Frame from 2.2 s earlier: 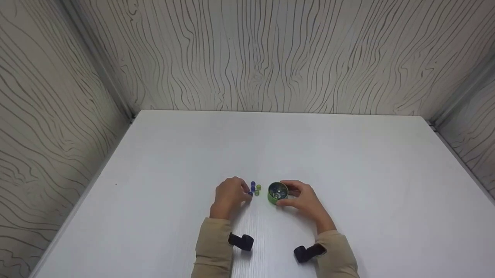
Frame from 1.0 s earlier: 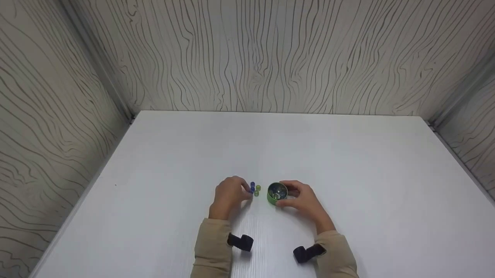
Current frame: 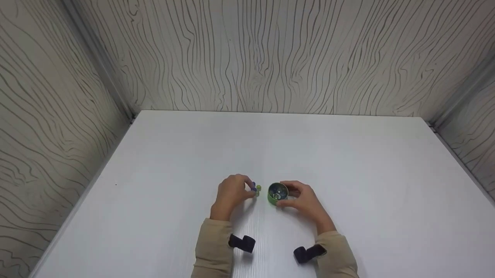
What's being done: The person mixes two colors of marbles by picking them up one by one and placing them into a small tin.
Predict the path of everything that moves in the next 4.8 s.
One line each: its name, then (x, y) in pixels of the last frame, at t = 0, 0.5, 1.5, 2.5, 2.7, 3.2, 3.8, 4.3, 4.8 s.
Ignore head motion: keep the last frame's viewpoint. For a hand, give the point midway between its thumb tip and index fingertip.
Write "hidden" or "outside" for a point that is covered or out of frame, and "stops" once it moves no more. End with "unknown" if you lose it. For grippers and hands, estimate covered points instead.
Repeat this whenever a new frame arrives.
blue glass marble: (254, 189) (255, 189) (263, 187) (273, 187) (273, 189) (274, 191) hidden hidden hidden
left hand: (260, 198) (262, 198) (268, 195) (279, 195) (279, 195) (282, 195) (281, 194) (273, 188) (270, 187)

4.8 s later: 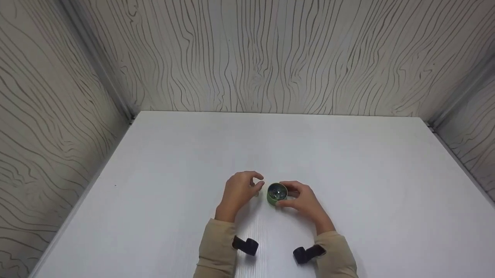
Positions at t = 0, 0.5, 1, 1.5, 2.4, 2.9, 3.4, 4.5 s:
left hand: (269, 188) (266, 191) (263, 194) (263, 199) stops

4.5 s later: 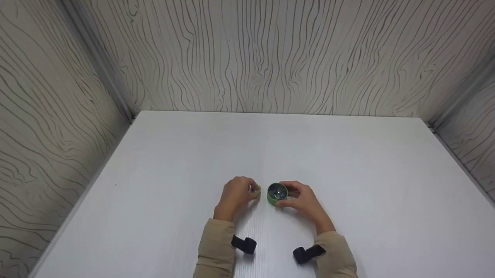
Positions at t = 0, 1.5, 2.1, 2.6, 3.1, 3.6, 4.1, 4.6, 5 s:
green glass marble: (258, 192) (264, 189) (270, 190) (273, 191) (274, 192) hidden hidden hidden hidden
left hand: (264, 199) (270, 195) (276, 196) (279, 198) (280, 198) (281, 198) (281, 197) (276, 194) (275, 192)

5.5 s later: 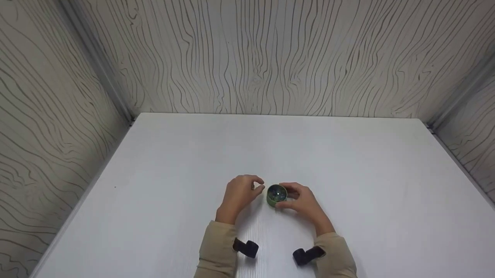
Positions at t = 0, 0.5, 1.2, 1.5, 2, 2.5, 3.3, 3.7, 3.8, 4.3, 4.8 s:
green glass marble: (257, 189) (257, 189) (257, 189) (257, 189) (258, 188) (258, 188) (259, 188) (260, 187) (260, 187) (263, 186) (267, 186)

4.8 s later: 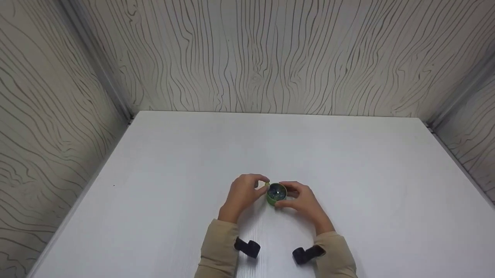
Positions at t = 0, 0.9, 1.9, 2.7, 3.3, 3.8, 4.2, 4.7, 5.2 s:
left hand: (275, 191) (278, 193) (279, 197) (278, 195) (273, 192) (267, 189) (263, 193) (260, 195) (259, 196)

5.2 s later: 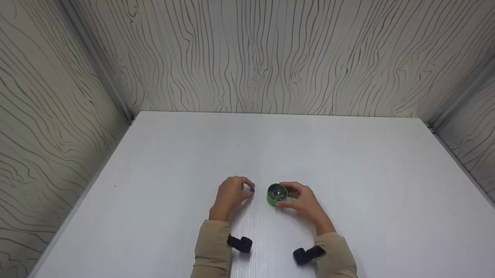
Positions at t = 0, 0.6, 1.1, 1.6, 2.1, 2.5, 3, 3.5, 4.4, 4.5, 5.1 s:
blue glass marble: (252, 190) (252, 191) (253, 192) (254, 192) (253, 191) (255, 190) (256, 188) (261, 187) (269, 187) stops
left hand: (259, 197) (258, 198) (258, 200) (260, 200) (260, 199) (261, 198) (262, 196) (267, 195) (275, 194) (276, 194) (280, 194)

